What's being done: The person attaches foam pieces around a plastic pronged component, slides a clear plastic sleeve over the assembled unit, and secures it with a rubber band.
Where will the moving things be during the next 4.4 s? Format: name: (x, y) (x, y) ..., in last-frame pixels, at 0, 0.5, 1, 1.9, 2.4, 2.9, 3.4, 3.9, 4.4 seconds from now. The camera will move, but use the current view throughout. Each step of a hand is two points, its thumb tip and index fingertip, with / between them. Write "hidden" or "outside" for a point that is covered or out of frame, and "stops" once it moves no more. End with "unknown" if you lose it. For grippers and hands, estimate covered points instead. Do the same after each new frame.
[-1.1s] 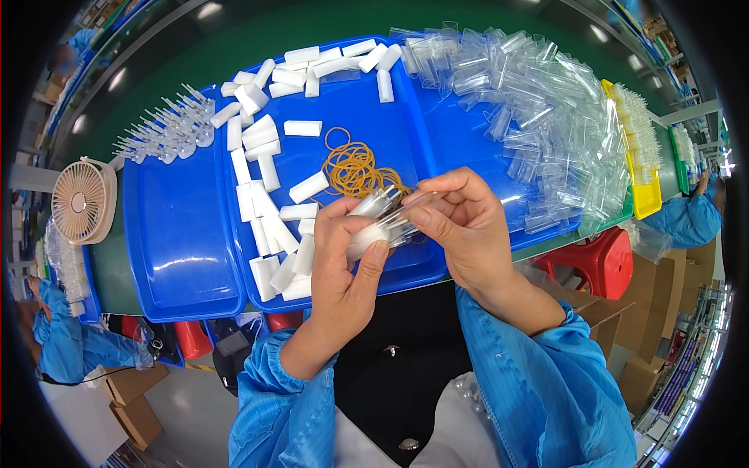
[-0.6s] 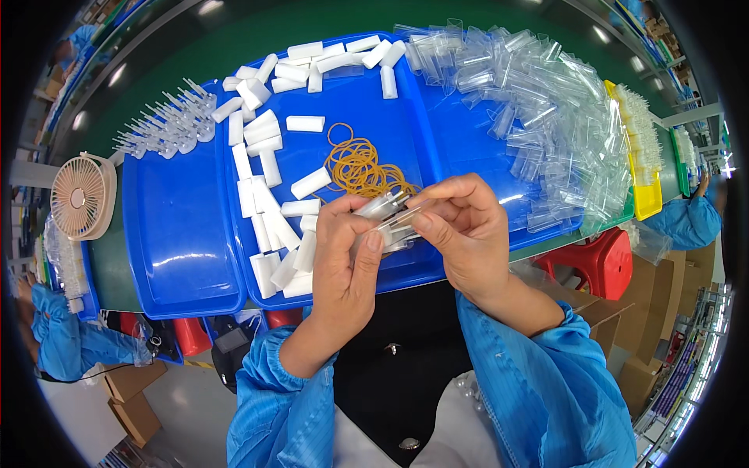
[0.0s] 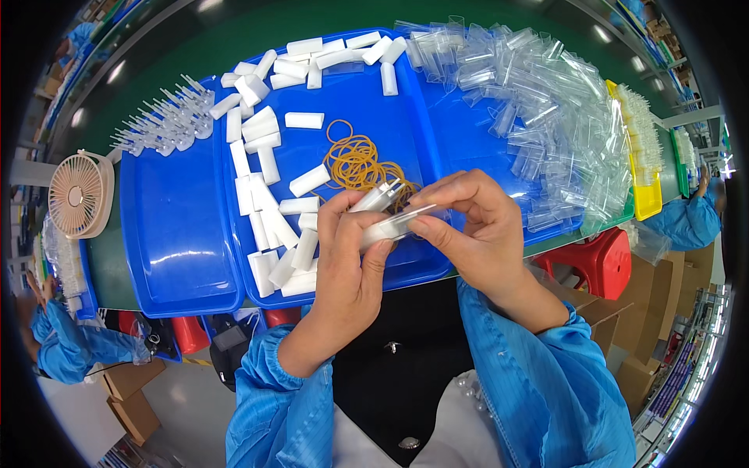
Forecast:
bundle of white foam pieces in clear sleeves: (374, 218) (374, 225) (386, 229) (396, 258) (386, 251) (404, 266) (409, 268) (409, 267) (319, 246)
clear plastic sleeve: (400, 221) (387, 235) hidden hidden hidden hidden hidden hidden hidden
left hand: (388, 239)/(382, 217) (390, 277)/(348, 193) (400, 291)/(342, 204) (420, 281)/(400, 227) (397, 260)/(384, 223) (403, 279)/(399, 248) (404, 283)/(406, 246) (404, 282)/(406, 245) (359, 253)/(330, 220)
right hand: (416, 223)/(428, 199) (408, 232)/(415, 209) (396, 259)/(403, 233) (408, 287)/(393, 221) (406, 258)/(401, 227) (424, 271)/(422, 240) (431, 276)/(440, 253) (430, 273)/(443, 258) (412, 238)/(409, 224)

